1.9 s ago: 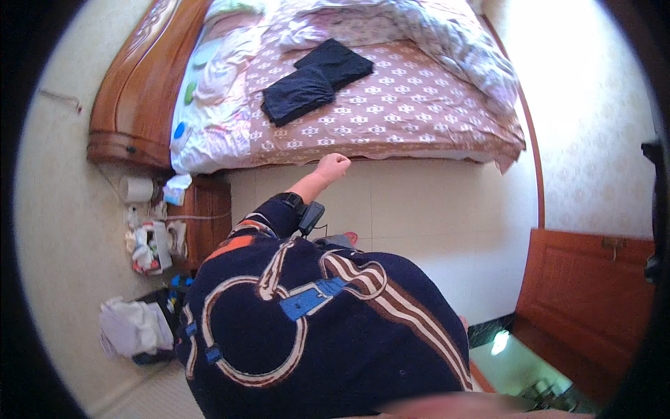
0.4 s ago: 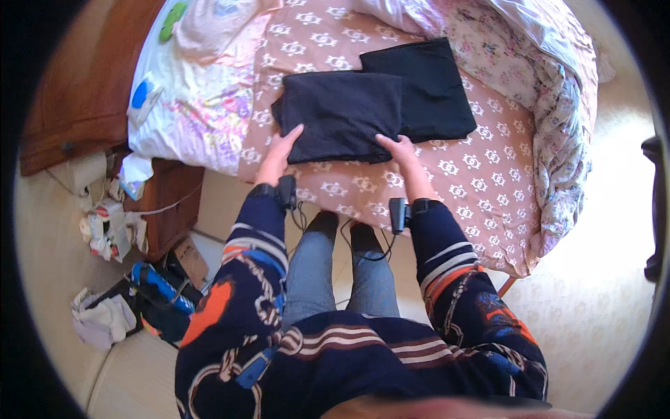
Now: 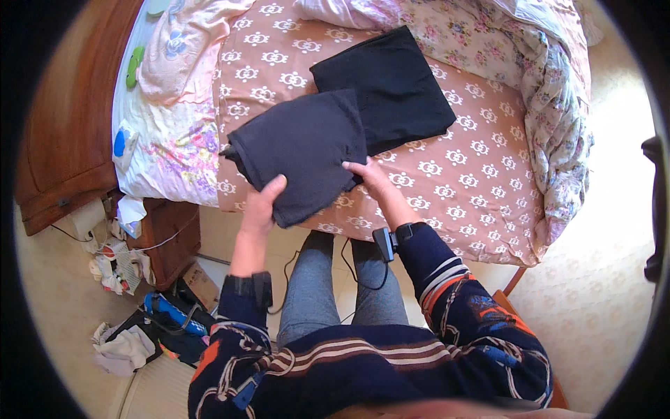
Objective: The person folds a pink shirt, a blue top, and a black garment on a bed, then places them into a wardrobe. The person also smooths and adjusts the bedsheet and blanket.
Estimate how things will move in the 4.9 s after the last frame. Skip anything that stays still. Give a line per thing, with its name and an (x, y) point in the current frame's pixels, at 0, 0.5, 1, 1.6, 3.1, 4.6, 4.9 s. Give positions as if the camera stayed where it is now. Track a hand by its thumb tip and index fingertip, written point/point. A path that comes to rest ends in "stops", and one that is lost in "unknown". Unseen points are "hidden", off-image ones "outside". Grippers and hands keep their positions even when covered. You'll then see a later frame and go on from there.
folded dark gray garment: (299, 153) (423, 97) (379, 101) (367, 131) (209, 369) (177, 365) (182, 358)
folded black garment: (389, 87) (389, 87) (389, 87) (351, 90) (176, 356) (169, 350) (179, 340)
left hand: (282, 179)/(279, 159) (395, 92)/(388, 66) (351, 122)/(339, 119) (344, 143)/(355, 138) (214, 381)/(215, 370) (185, 352)/(184, 343) (182, 331)/(178, 332)
right hand: (345, 164)/(344, 158) (443, 130)/(426, 123) (425, 99)/(429, 83) (423, 136)/(416, 139) (203, 361)/(200, 347) (182, 381)/(182, 366) (190, 379)/(193, 365)

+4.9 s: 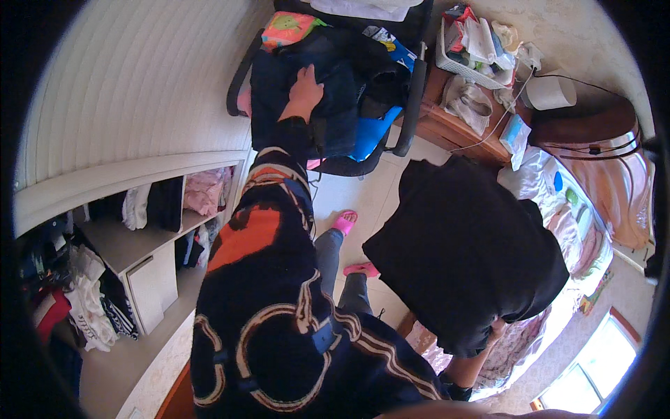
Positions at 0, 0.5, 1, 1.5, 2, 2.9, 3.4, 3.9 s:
folded dark gray garment: (467, 251) (448, 259) (409, 205) (312, 95) stops
folded black garment: (419, 173) (400, 193) (470, 130) (368, 47) hidden hidden hidden hidden
pink and white floral blanket: (520, 344) (520, 344) (520, 344) (520, 344) (520, 344) (520, 344) (520, 344) (469, 384)
left hand: (322, 86)/(313, 68) (370, 82)/(366, 72) (276, 142)/(267, 132) (254, 199)/(247, 193) (345, 189)/(338, 172) (499, 331)/(499, 321) (501, 351)/(502, 342) (471, 346)/(474, 336)
right hand: (497, 320)/(485, 301) (475, 320)/(467, 299) (438, 246)/(432, 216) (375, 146)/(381, 138) (441, 300)/(441, 296) (389, 404)/(383, 402) (406, 411)/(397, 414) (419, 400)/(412, 408)

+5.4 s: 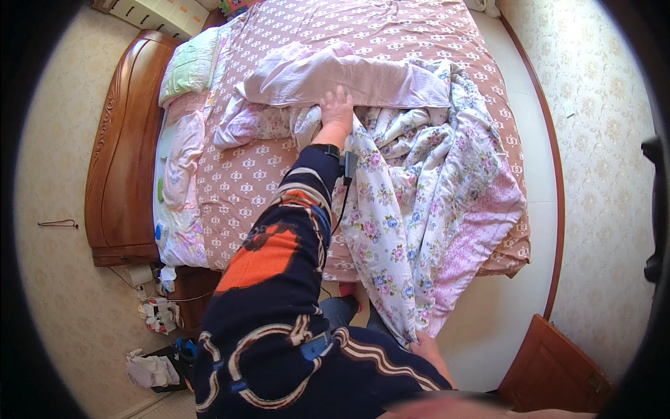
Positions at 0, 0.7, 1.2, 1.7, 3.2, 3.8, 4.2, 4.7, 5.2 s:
pink and white floral blanket: (403, 168) (411, 170) (334, 167) (324, 165) (341, 181) (366, 179) (348, 232) (303, 236) (322, 254)
left hand: (350, 114)/(348, 95) (343, 95)/(341, 95) (140, 172)/(150, 165) (209, 242)/(212, 244) (169, 212)/(175, 206) (211, 255)/(217, 255) (192, 299)/(200, 301) (209, 317)/(216, 318) (244, 331)/(244, 314)
right hand: (411, 343)/(410, 334) (411, 344)/(412, 336) (391, 313)/(400, 310) (349, 290)/(358, 290) (462, 203)/(464, 211) (491, 201)/(486, 199) (509, 369)/(510, 361) (421, 402)/(426, 394) (448, 391)/(452, 381)

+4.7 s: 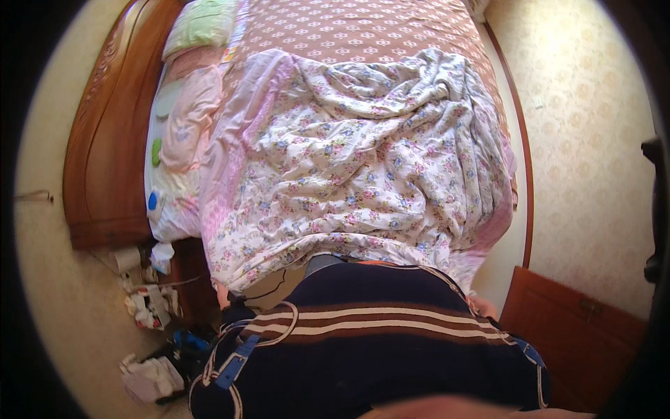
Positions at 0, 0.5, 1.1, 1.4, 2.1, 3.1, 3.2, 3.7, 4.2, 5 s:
pink and white floral blanket: (356, 168) (385, 176) (423, 76) (428, 55) (394, 167) (320, 162) (326, 197) (344, 263) (419, 269) (481, 252)
left hand: (231, 276)/(237, 277) (296, 271)/(297, 250) unknown
right hand: (471, 299)/(469, 295) (481, 293)/(480, 286) unknown

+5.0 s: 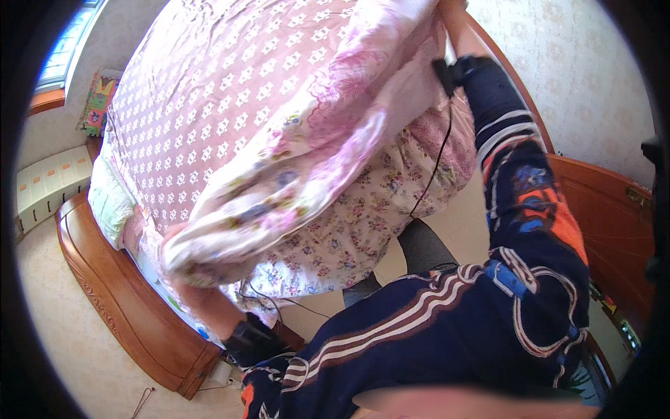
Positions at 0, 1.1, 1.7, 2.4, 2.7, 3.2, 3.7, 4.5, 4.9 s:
pink and white floral blanket: (325, 178) (335, 167) (331, 171) (321, 169) (319, 131) (365, 134) (340, 146) (321, 190) (293, 193)
left hand: (181, 255)/(178, 227) (398, 145)/(393, 143) (331, 131)/(332, 122) (156, 83)/(149, 73) outside (423, 23)/(426, 29) (401, 57)/(384, 45) (306, 257)/(299, 257) (275, 308)/(275, 307)
right hand: outside (430, 128)/(429, 124) (419, 79)/(440, 71) (450, 76)/(439, 75) outside (419, 87)/(432, 70) (481, 46)/(476, 48) (462, 95)/(465, 99) (388, 176)/(392, 172)

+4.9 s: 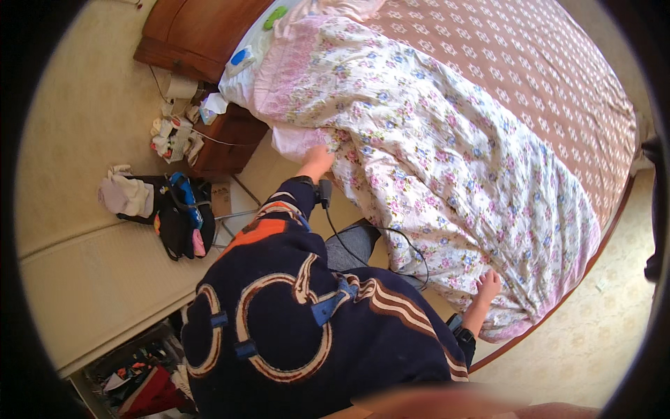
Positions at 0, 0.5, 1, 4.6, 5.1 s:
pink and white floral blanket: (429, 173) (429, 173) (429, 173) (409, 100) (401, 105)
left hand: (333, 155)/(329, 152) (262, 173)/(258, 173) (262, 120)/(276, 128) (224, 40)/(231, 41) (275, 41)/(274, 41)
right hand: (492, 270)/(490, 270) (496, 233)/(496, 230) (425, 196)/(432, 196) unknown

